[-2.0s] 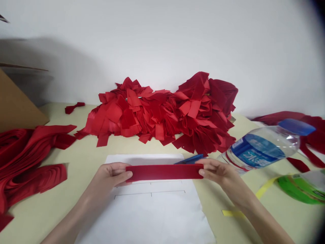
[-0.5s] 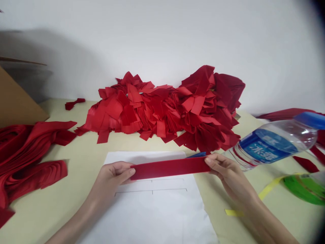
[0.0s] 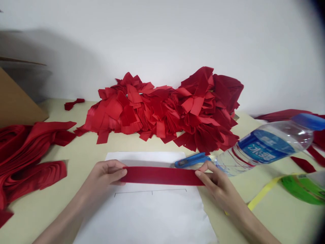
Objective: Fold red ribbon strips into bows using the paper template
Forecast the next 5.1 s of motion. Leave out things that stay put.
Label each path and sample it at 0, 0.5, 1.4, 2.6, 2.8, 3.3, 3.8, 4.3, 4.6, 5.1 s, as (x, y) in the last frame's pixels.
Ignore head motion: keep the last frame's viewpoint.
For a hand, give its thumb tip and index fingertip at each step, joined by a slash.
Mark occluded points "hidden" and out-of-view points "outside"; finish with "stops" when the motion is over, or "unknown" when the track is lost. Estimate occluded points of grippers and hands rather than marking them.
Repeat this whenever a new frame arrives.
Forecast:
red ribbon strip: (161, 176) (162, 200) (170, 197) (166, 199) (165, 200) (164, 199) (165, 201) (161, 197) (166, 198) (167, 199)
left hand: (131, 170)/(128, 173) (159, 209)/(149, 208) (147, 190)/(150, 188) (159, 192)/(164, 190) (156, 193)/(164, 191) (155, 188)/(164, 191) (158, 197)/(165, 204) (155, 176)/(164, 182) (161, 186)/(167, 193) (160, 189)/(164, 193)
right hand: (196, 170)/(201, 176) (159, 219)/(160, 208) (213, 183)/(210, 187) (170, 188)/(167, 190) (170, 189)/(165, 192) (170, 189)/(167, 191) (168, 194)/(167, 196) (169, 207)/(170, 213) (174, 217)/(170, 216) (180, 225)/(166, 211)

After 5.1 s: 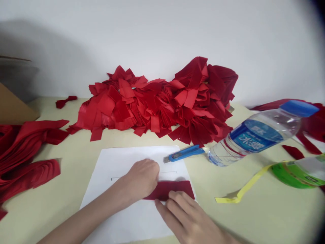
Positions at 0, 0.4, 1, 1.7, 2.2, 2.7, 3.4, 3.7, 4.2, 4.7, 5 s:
red ribbon strip: (160, 190) (147, 191) (144, 192) (149, 190) (151, 186) (149, 193) (151, 186) stops
left hand: (153, 181)/(157, 185) (146, 183)/(146, 184) (144, 184)/(143, 186) (143, 176)/(145, 188) (147, 175)/(150, 184) (136, 215)/(146, 205) (143, 186)/(146, 201) (143, 184)/(144, 194) (143, 183)/(143, 183) (143, 179)/(143, 190) (143, 181)/(146, 192)
right hand: (171, 213)/(159, 201) (174, 220)/(159, 207) (172, 221)/(163, 215) (153, 181)/(151, 185) (155, 179)/(152, 183) (173, 192)/(164, 188) (155, 188)/(155, 196) (156, 182)/(154, 188) (156, 181)/(155, 181) (155, 180)/(153, 185) (153, 180)/(153, 188)

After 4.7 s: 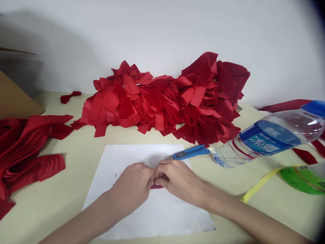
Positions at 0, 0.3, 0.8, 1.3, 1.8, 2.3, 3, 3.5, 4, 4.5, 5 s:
red ribbon strip: (155, 186) (155, 186) (155, 184) (155, 183) (154, 183) (153, 185) (156, 178) (156, 178) (158, 177) (158, 181) (159, 180)
left hand: (147, 177)/(147, 189) (147, 180)/(150, 190) (148, 182)/(152, 188) (146, 184)/(150, 193) (144, 189)/(148, 195) (148, 184)/(150, 191) (154, 171)/(151, 179) (155, 172)/(150, 179) (148, 180)/(149, 183) (150, 190)/(154, 187) (150, 183)/(150, 191)
right hand: (159, 179)/(158, 184) (157, 179)/(158, 186) (158, 182)/(160, 187) (159, 184)/(161, 189) (160, 188)/(163, 190) (156, 183)/(161, 184) (160, 174)/(160, 176) (159, 175)/(162, 177) (162, 179)/(164, 181) (166, 185)/(163, 183) (162, 184)/(165, 186)

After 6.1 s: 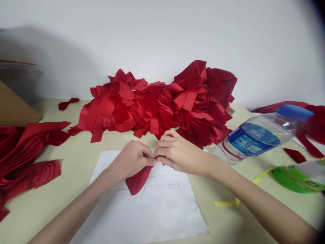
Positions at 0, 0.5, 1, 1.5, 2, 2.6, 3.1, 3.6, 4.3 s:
red ribbon strip: (151, 163) (143, 157) (140, 157) (142, 160) (142, 159) (140, 157) (137, 148) (137, 148) (128, 141)
left hand: (156, 160)/(154, 167) (145, 156)/(145, 161) (141, 155)/(141, 160) (144, 158)/(142, 161) (142, 157)/(142, 161) (140, 154)/(142, 159) (137, 146)/(140, 152) (135, 146)/(132, 156) (129, 141)/(128, 149)
right hand: (157, 157)/(159, 161) (183, 152)/(176, 152) (177, 146)/(175, 151) (176, 155)/(175, 157) (199, 163)/(201, 164) (190, 135)/(183, 138) (151, 154)/(156, 145) (145, 157)/(145, 159) (147, 168)/(150, 168)

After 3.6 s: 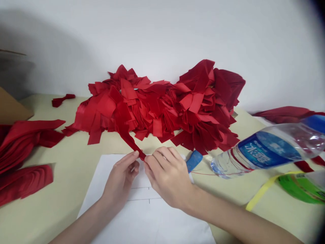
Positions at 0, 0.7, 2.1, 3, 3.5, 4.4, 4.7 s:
red ribbon strip: (141, 154) (131, 146) (138, 153) (140, 153) (153, 166) (148, 167) (149, 168)
thin red thread: (202, 174) (202, 174) (202, 174) (207, 164) (172, 163) (160, 162) (163, 163)
clear water bottle with blue label: (269, 148) (269, 148) (269, 148) (269, 148) (269, 148) (260, 149) (260, 149)
left hand: (139, 151)/(135, 163) (132, 146)/(131, 155) (140, 149)/(141, 157) (141, 151)/(143, 159) (153, 163)/(152, 174) (148, 162)/(153, 167) (150, 165)/(152, 174)
right hand: (150, 164)/(150, 166) (153, 178)/(156, 177) (143, 177)/(146, 184) (199, 175)/(197, 181) (176, 164)/(170, 165) (167, 158)/(165, 163) (171, 158)/(170, 164)

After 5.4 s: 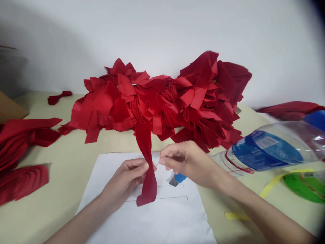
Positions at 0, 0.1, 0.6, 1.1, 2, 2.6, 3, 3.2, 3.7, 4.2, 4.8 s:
red ribbon strip: (150, 166) (150, 165) (150, 166) (151, 167) (149, 173) (156, 206) (177, 229) (159, 189) (155, 183) (159, 183) (159, 181)
thin red thread: (158, 163) (160, 162) (151, 164) (151, 165) (157, 170) hidden hidden hidden (161, 180) (166, 176) (163, 176)
left hand: (150, 162)/(153, 173) (150, 161)/(152, 173) (149, 162)/(147, 174) (150, 164)/(152, 172) (151, 168)/(151, 177) (159, 203)/(160, 215) (172, 238)/(165, 231) (163, 190)/(159, 196) (157, 178)/(155, 186) (160, 181)/(160, 187) (158, 181)/(157, 186)
right hand: (161, 160)/(163, 169) (161, 160)/(164, 170) (154, 162)/(156, 169) (154, 163)/(158, 168) (158, 167)/(162, 174) (166, 205)/(158, 196) (163, 214)/(167, 224) (174, 189)/(172, 198) (162, 184)/(163, 187) (166, 171)/(166, 176) (159, 175)/(161, 180)

